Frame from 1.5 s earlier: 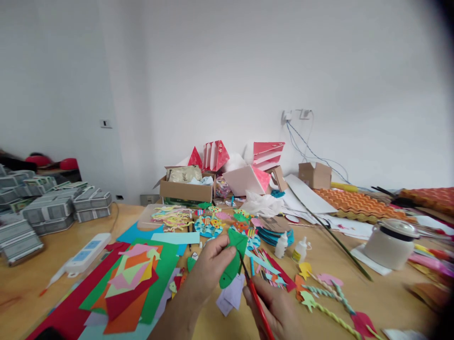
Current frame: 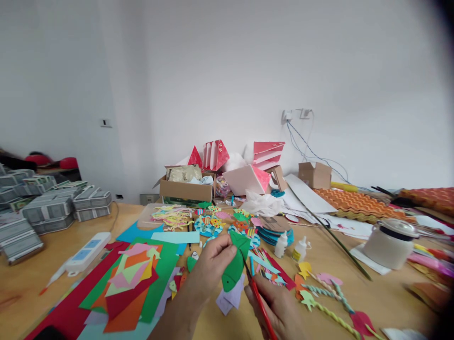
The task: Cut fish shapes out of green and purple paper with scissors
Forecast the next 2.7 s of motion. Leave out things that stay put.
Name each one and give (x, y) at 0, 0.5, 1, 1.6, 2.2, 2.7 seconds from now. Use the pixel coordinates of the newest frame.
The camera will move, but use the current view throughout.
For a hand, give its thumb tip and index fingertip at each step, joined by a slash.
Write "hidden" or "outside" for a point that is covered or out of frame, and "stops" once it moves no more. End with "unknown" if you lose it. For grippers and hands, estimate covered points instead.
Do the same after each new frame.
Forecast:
green paper fish: (236, 263) (231, 265) (240, 269) (251, 274) stops
red-handled scissors: (255, 294) (253, 293) (259, 298) (268, 306) (270, 315) (273, 319)
left hand: (237, 245)/(230, 258) (238, 243)/(235, 251) (245, 246)/(246, 246) (249, 253)/(248, 254) stops
right hand: (242, 283)/(250, 307) (239, 284)/(247, 311) (242, 280)/(238, 306) (252, 286)/(231, 293) (250, 287)/(232, 298) (247, 284)/(230, 298)

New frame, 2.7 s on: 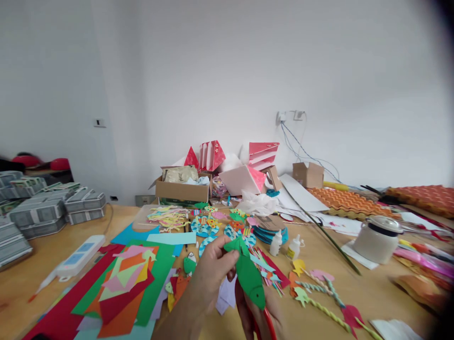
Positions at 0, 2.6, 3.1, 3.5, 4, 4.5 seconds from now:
green paper fish: (248, 274) (256, 286) (256, 290) (241, 276) (243, 278) (237, 284)
red-handled scissors: (267, 315) hidden hidden (261, 292) (270, 280) (269, 286)
left hand: (242, 252)/(240, 254) (242, 255)/(238, 266) (243, 256)/(238, 267) (228, 245)/(223, 256) (236, 248)/(231, 263) (239, 250)/(234, 261)

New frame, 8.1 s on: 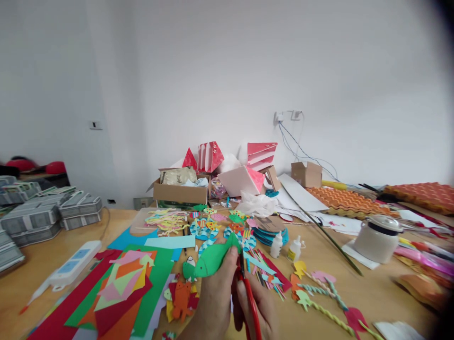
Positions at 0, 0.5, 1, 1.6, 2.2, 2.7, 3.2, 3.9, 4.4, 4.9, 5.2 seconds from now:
green paper fish: (214, 258) (214, 255) (213, 251) (212, 245) (212, 241) (212, 240) (214, 242) (215, 243) (215, 240) stops
left hand: (237, 247)/(235, 255) (235, 247)/(232, 243) (232, 243)/(234, 243) (231, 241)/(236, 241) (230, 240)/(234, 248) (230, 241)/(232, 247) (232, 241)/(238, 239) (234, 243)/(239, 247) (232, 243)/(235, 247) (233, 243)/(233, 255) (232, 245)/(233, 255)
right hand: (235, 280)/(229, 300) (237, 277)/(236, 307) stops

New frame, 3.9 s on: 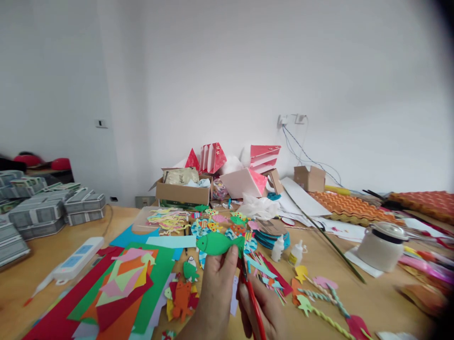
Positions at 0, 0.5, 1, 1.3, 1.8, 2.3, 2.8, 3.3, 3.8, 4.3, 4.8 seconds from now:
green paper fish: (218, 244) (218, 240) (218, 240) (218, 240) (219, 239) (219, 237) (218, 235) (219, 238) (220, 238) (219, 250) (232, 258)
red-handled scissors: (251, 291) (251, 291) (251, 292) (253, 293) (253, 293) (251, 292) (250, 292) (250, 292) (250, 293) (251, 296) (263, 291)
left hand: (237, 244)/(242, 248) (235, 245)/(238, 249) (235, 244)/(236, 256) (235, 246)/(236, 256) (236, 245)/(237, 256) (233, 244)/(236, 256) (229, 245)/(229, 256) (231, 246)/(231, 255) (231, 246)/(231, 256) (219, 239)/(219, 238) (234, 256)/(231, 245)
right hand: (239, 282)/(237, 304) (237, 283)/(241, 307) (240, 281)/(243, 309) (241, 281)/(242, 308) (239, 282)/(243, 310) (238, 282)/(244, 312) (234, 282)/(245, 310) (235, 283)/(242, 309) (237, 283)/(245, 310) (237, 286)/(248, 309) (248, 275)/(248, 300)

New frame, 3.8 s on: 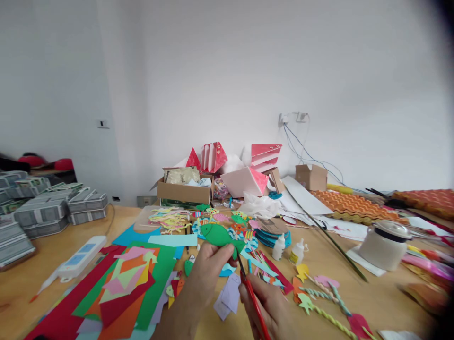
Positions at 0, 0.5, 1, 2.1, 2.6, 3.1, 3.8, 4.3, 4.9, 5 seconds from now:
green paper fish: (220, 236) (219, 248) (232, 255) (234, 278) (237, 281) (237, 283) (233, 282) (233, 284) (229, 285) (228, 285)
red-handled scissors: (250, 290) (251, 293) (263, 289) (260, 300) (264, 301) (263, 300) (258, 294) stops
left hand: (231, 244)/(231, 254) (220, 238)/(219, 236) (234, 253)/(231, 243) (240, 253)/(232, 258) (242, 253)/(236, 261) (241, 254)/(236, 262) (239, 254)/(232, 261) (241, 254)/(235, 264) (237, 256)/(232, 262) (235, 256)/(231, 262)
right hand: (237, 280)/(246, 307) (237, 283)/(248, 306) (248, 273)/(249, 297) (242, 279)/(243, 306) (246, 281)/(243, 307) (248, 284)/(243, 308) (246, 283)/(246, 309) (243, 282)/(248, 308) stops

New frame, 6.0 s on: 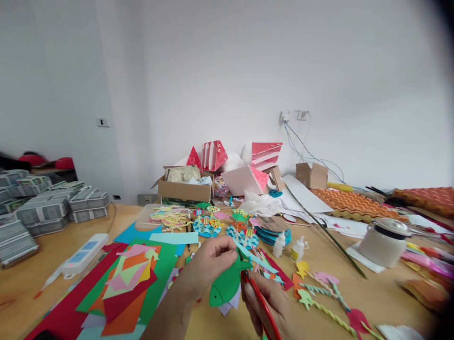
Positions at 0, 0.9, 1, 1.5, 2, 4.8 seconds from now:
green paper fish: (227, 281) (221, 283) (220, 283) (219, 284) (218, 285) (276, 263)
red-handled scissors: (255, 289) (254, 291) (254, 291) (254, 292) (254, 294) (337, 276)
right hand: (243, 277)/(247, 305) (241, 280)/(248, 309) (240, 280)/(249, 310) (239, 282)/(250, 312) (237, 282)/(248, 314) (303, 259)/(311, 259)

